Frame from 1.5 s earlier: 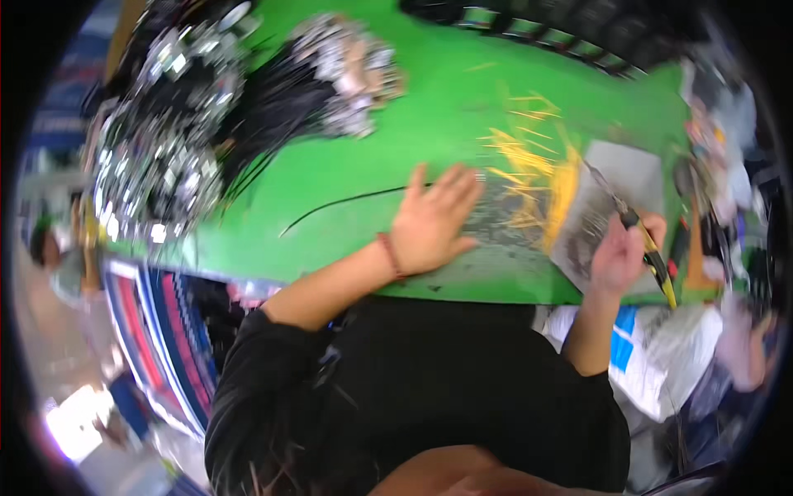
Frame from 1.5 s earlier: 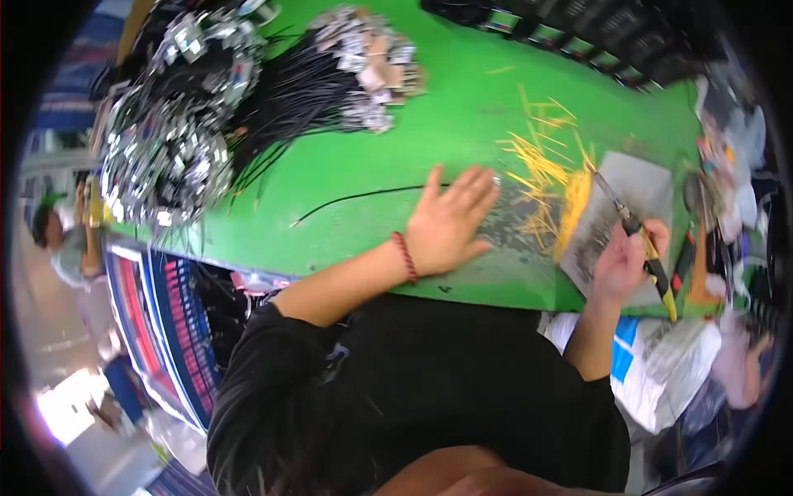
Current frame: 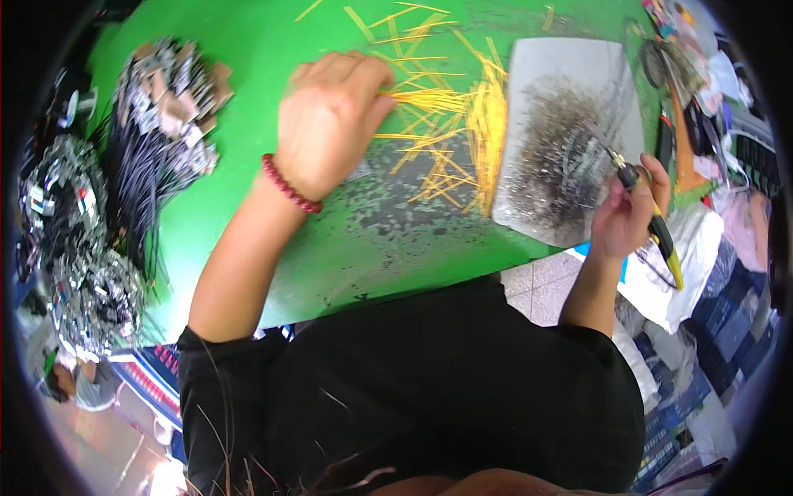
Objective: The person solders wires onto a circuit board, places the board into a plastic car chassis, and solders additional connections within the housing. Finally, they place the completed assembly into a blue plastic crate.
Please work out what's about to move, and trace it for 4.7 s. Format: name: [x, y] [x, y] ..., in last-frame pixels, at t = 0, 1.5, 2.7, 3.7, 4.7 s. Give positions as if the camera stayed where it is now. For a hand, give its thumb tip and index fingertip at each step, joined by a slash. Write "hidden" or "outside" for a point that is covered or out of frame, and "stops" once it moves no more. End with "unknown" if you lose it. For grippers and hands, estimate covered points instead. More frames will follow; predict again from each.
yellow and black soldering iron: [644, 202] [648, 184] [476, 200] [526, 205] [489, 194]
short yellow wire: [396, 94] hidden [374, 167] hidden hidden
short yellow wire: [396, 91] hidden hidden hidden [368, 169]
left hand: [384, 95]/[382, 87] [320, 142]/[318, 136] [348, 181]/[343, 184] [344, 155]/[339, 159] [339, 182]/[335, 187]
right hand: [644, 183]/[643, 154] [638, 160]/[637, 161] [449, 197]/[460, 173] [510, 208]/[523, 179] [465, 191]/[471, 172]

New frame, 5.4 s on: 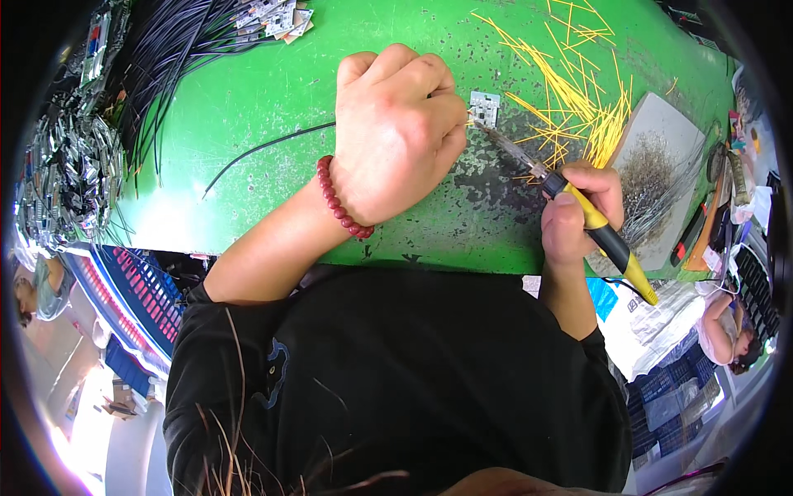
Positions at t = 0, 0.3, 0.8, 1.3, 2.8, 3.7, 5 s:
yellow and black soldering iron: [579, 203] [585, 191] [548, 172] [561, 180] [648, 265] [538, 170] [583, 198]
silver light module with black wires: hidden hidden hidden hidden outside [198, 134] [198, 134]
short yellow wire: [471, 117] hidden hidden hidden [458, 253] hidden hidden
left hand: [446, 121]/[449, 123] [446, 117]/[447, 119] [410, 110]/[401, 107] unknown
right hand: [559, 195]/[571, 177] [563, 186]/[584, 152] [527, 133]/[529, 102] [532, 150]/[538, 111] [551, 157]/[691, 192] [492, 154]/[499, 125] [523, 163]/[568, 143]

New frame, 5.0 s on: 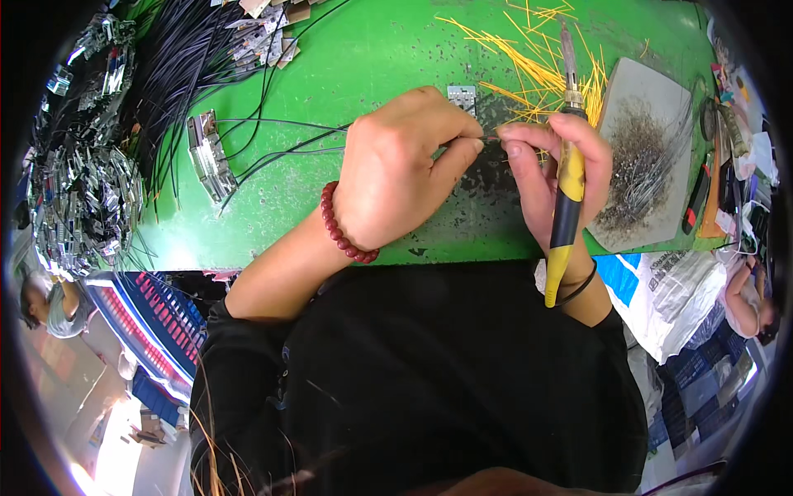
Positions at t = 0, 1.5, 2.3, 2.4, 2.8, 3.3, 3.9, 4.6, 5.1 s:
yellow and black soldering iron: [571, 167] [680, 233] [639, 230] [614, 211] [586, 184] [578, 180] [580, 180] [590, 189] [586, 128]
left hand: [465, 137]/[468, 133] [437, 113]/[439, 110] [454, 113]/[449, 114] [453, 113]/[448, 116] [450, 110]/[447, 112] [450, 111]/[448, 112] [451, 111]/[448, 113] [451, 109]/[449, 113] [461, 109]/[460, 100]
right hand: [509, 145]/[545, 116] [674, 203]/[676, 204] [633, 215]/[637, 201] [603, 199]/[609, 182] [566, 169]/[572, 155] [552, 170]/[563, 154] [556, 167]/[568, 152] [573, 177]/[585, 157] [530, 101]/[549, 61]

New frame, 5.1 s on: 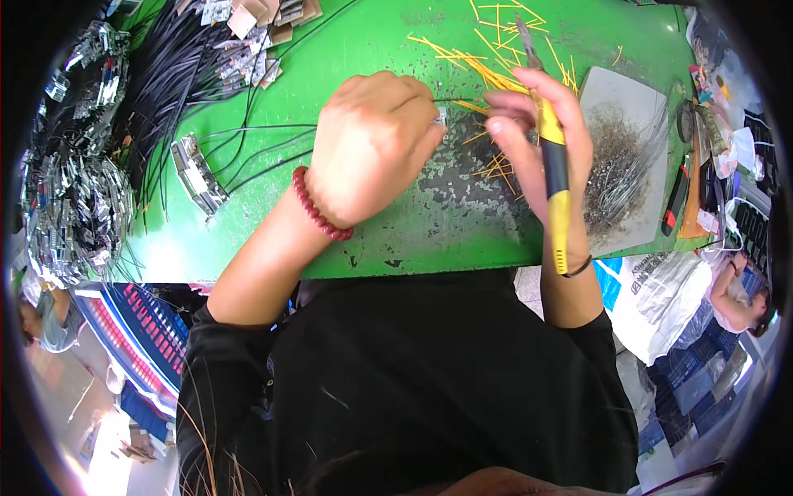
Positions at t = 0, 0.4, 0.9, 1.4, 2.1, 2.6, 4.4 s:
yellow and black soldering iron: [551, 136] [535, 143] [550, 150] [543, 146] [571, 169] [552, 170] [567, 165]
left hand: [430, 125]/[429, 116] [441, 130]/[438, 122] [433, 132]/[428, 128] [435, 143]/[430, 137] [425, 120]/[422, 120] [425, 118]/[422, 119] [437, 121]/[423, 122]
right hand: [496, 114]/[514, 75] [473, 126]/[494, 88] [488, 136]/[520, 99] [475, 131]/[505, 86] [565, 152]/[551, 120] [528, 162]/[537, 146] [546, 159]/[561, 118]

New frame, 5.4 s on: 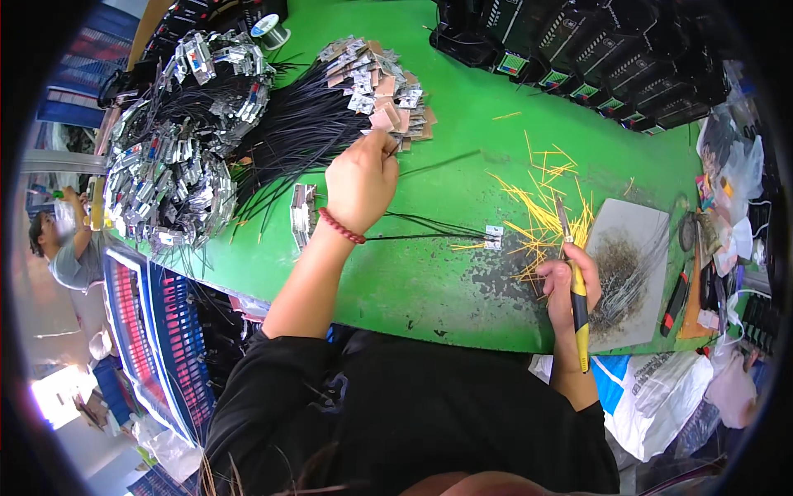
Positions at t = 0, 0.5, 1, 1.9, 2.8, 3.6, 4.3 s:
yellow and black soldering iron: [576, 279] [570, 278] [536, 217] [544, 246] [534, 239] [554, 236] [501, 252]
small circuit board with black cable: [493, 237] [493, 237] [493, 237] [493, 237] [493, 237] [493, 237] [481, 248]
left hand: [388, 159]/[388, 149] [464, 162]/[455, 160] [463, 219]/[462, 211] [475, 225]/[470, 221] [472, 231]/[468, 228] [471, 239]/[466, 236] [462, 245]/[460, 238]
right hand: [559, 267]/[565, 243] [553, 261]/[555, 239] [502, 196]/[511, 170] [515, 223]/[523, 202] [489, 230]/[508, 193] [521, 225]/[516, 207] [492, 249]/[474, 238]

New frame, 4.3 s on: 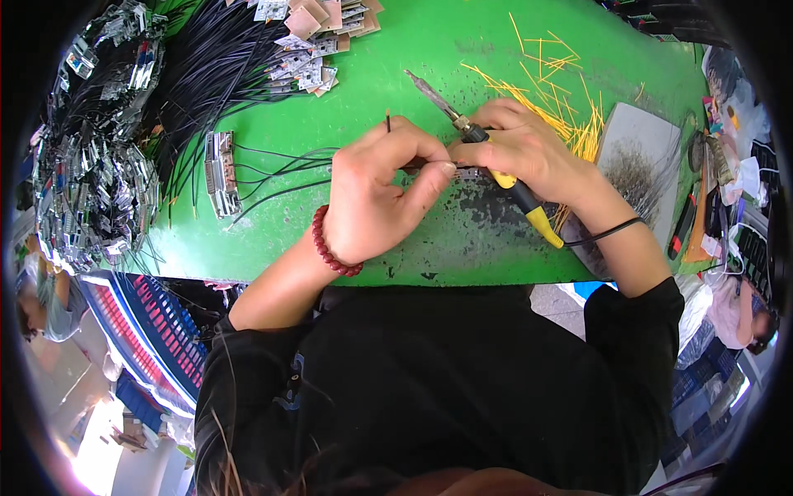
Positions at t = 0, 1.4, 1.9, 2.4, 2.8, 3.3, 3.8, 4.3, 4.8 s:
yellow and black soldering iron: [496, 171] [650, 284] [653, 268] [660, 252] [648, 254] [564, 220] [562, 222] [566, 221] [567, 218]
small circuit board with black cable: [467, 167] [473, 146] stops
left hand: [441, 169]/[438, 162] [439, 149]/[444, 151] [439, 148]/[440, 148] [442, 149]/[441, 150] [454, 152]/[453, 151] stops
right hand: [482, 167]/[456, 156] [648, 262]/[653, 260] [650, 244]/[654, 244] [657, 228]/[659, 230] [648, 247]/[651, 242] [539, 210]/[554, 196] [537, 214]/[555, 197] [545, 217]/[562, 197] [546, 215]/[563, 195]

